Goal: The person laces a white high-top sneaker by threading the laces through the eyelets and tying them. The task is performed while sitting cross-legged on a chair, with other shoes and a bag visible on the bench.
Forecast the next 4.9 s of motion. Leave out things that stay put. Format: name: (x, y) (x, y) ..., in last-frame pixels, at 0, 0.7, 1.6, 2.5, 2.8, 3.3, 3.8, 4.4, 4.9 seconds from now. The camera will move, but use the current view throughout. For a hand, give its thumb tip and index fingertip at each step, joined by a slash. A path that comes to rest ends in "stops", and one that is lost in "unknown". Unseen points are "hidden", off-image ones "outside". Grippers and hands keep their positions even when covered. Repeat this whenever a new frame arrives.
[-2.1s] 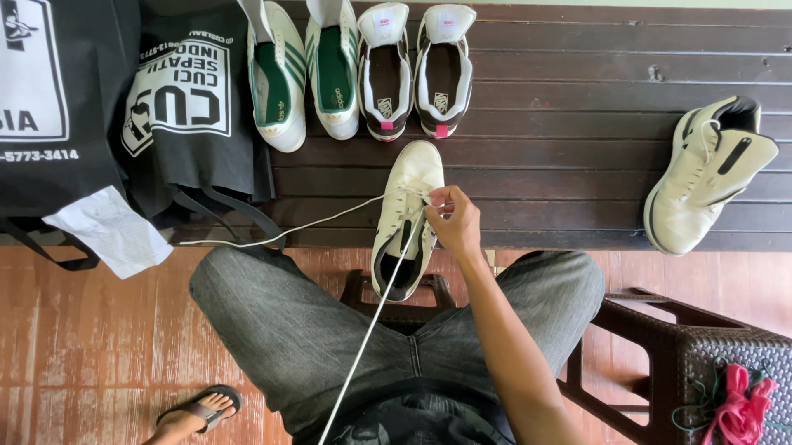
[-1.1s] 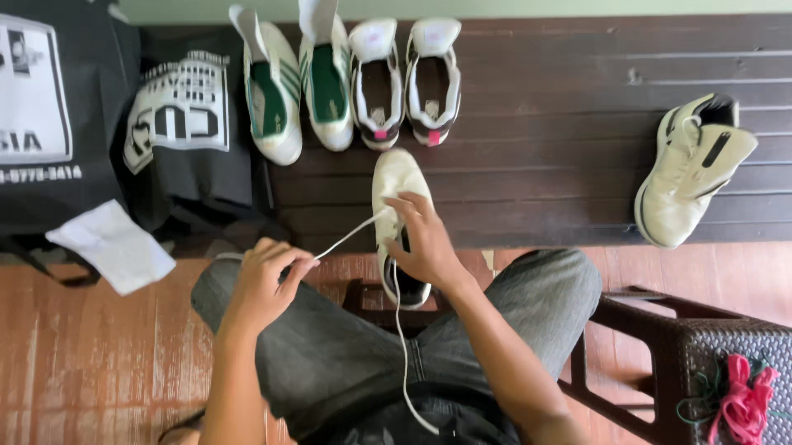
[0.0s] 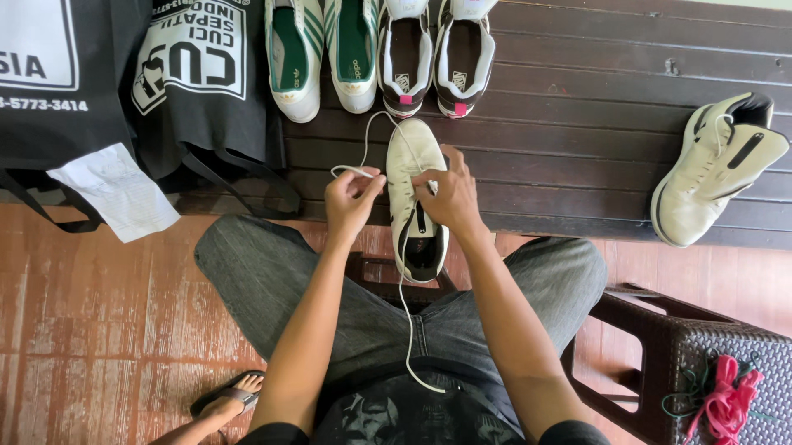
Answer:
left hand: (385, 179)/(378, 170) (396, 172)/(400, 160) (400, 174)/(401, 161) (397, 178)/(397, 173) (396, 184)/(396, 184) (402, 184)/(402, 174) (397, 193)/(391, 197) (398, 175)/(392, 160) (393, 183)/(388, 169)
right hand: (421, 187)/(416, 183) (410, 195)/(408, 179) (404, 193)/(404, 176) (415, 187)/(407, 173) (408, 190)/(405, 177) (408, 189)/(405, 174) (408, 191)/(406, 179) (407, 193)/(406, 180) (401, 187)/(404, 179)

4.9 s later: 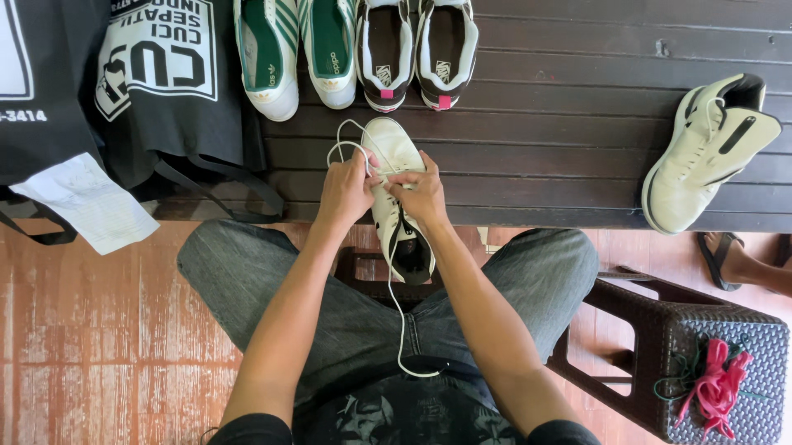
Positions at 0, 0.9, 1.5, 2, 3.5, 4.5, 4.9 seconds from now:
white shoelace: (384, 176) (379, 177) (379, 185) (382, 186) (402, 188) (405, 190) (412, 187)
left hand: (379, 181)/(372, 169) (374, 182)/(370, 179) (375, 196)/(370, 186) (376, 197)/(374, 188) (385, 201)/(374, 188) (390, 201)/(382, 185) (406, 257)/(399, 226)
right hand: (387, 185)/(390, 177) (384, 193)/(385, 186) (390, 190)/(389, 184) (388, 189)/(389, 185) (564, 149)/(557, 151) (777, 128)/(765, 126) (565, 157)/(566, 152)

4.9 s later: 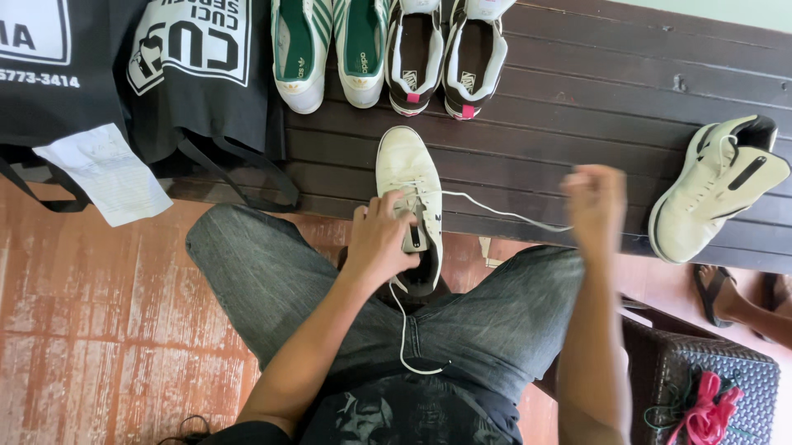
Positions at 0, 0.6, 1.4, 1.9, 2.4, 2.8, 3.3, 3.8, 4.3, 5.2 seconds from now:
white high-top sneaker: (410, 208) (411, 208) (413, 208) (412, 206) (410, 211) (416, 213) (427, 210) (432, 211) stops
white shoelace: (427, 193) (427, 193) (429, 186) (420, 185) (416, 191) (443, 204) (456, 211) (447, 210) stops
left hand: (413, 259)/(409, 228) (400, 237)/(402, 237) (398, 232)/(400, 230) (392, 237)/(377, 222) (386, 227)/(373, 225) (390, 225)/(373, 201) (398, 216)/(405, 209) (403, 215)/(421, 207) (411, 218)/(423, 209) (415, 228)/(427, 213)
right hand: (579, 176)/(581, 172) (428, 254)/(440, 226) (485, 226)/(474, 210) (407, 222)/(402, 203) (433, 210)/(433, 198) (654, 154)/(667, 154) outside (434, 229)/(433, 227) (442, 229)/(441, 231) (437, 225)/(439, 222)

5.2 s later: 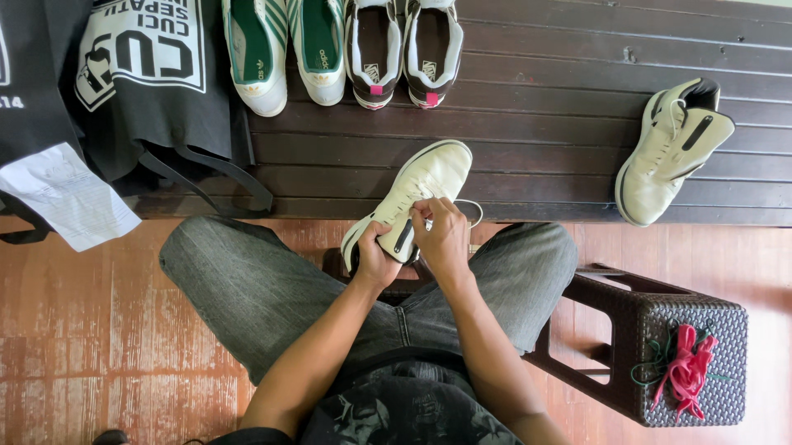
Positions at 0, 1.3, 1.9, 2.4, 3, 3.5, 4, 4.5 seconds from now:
white high-top sneaker: (408, 204) (407, 213) (410, 203) (376, 184) (386, 199) stops
white shoelace: (420, 198) hidden (421, 206) (405, 183) (411, 207) (404, 201) stops
left hand: (393, 218)/(404, 203) (389, 221)/(403, 206) (389, 210)/(401, 206) (377, 143)/(375, 152) (402, 148)/(394, 147) (418, 184)/(371, 179) (405, 190)/(375, 181) (405, 192)/(376, 179)

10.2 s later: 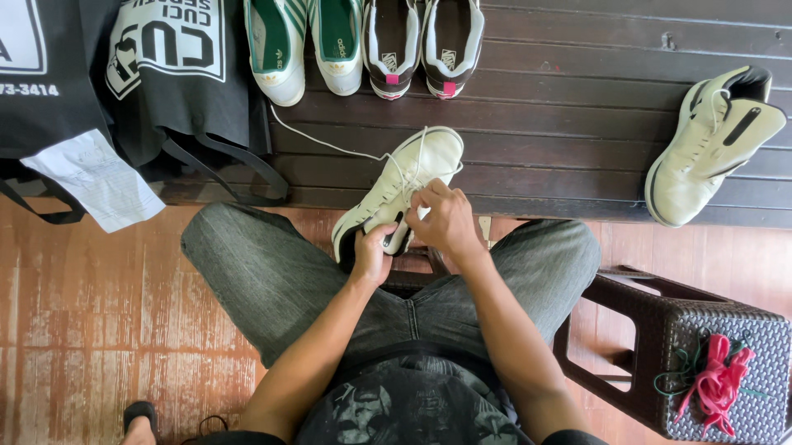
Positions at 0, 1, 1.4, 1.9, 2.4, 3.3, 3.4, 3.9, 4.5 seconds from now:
left hand: (403, 218)/(389, 209) (394, 224)/(381, 211) (388, 224)/(381, 211) (384, 227)/(375, 205) (382, 237)/(380, 195) (386, 227)/(384, 202) (389, 224)/(387, 200) (387, 179)/(388, 177) (389, 198)/(382, 191)
right hand: (414, 210)/(417, 209) (407, 220)/(413, 219) (394, 230)/(419, 224) (408, 221)/(412, 222) (488, 180)/(478, 169) (474, 169)/(478, 160) (475, 163)/(499, 143) (418, 201)/(412, 193) (407, 199)/(409, 198)

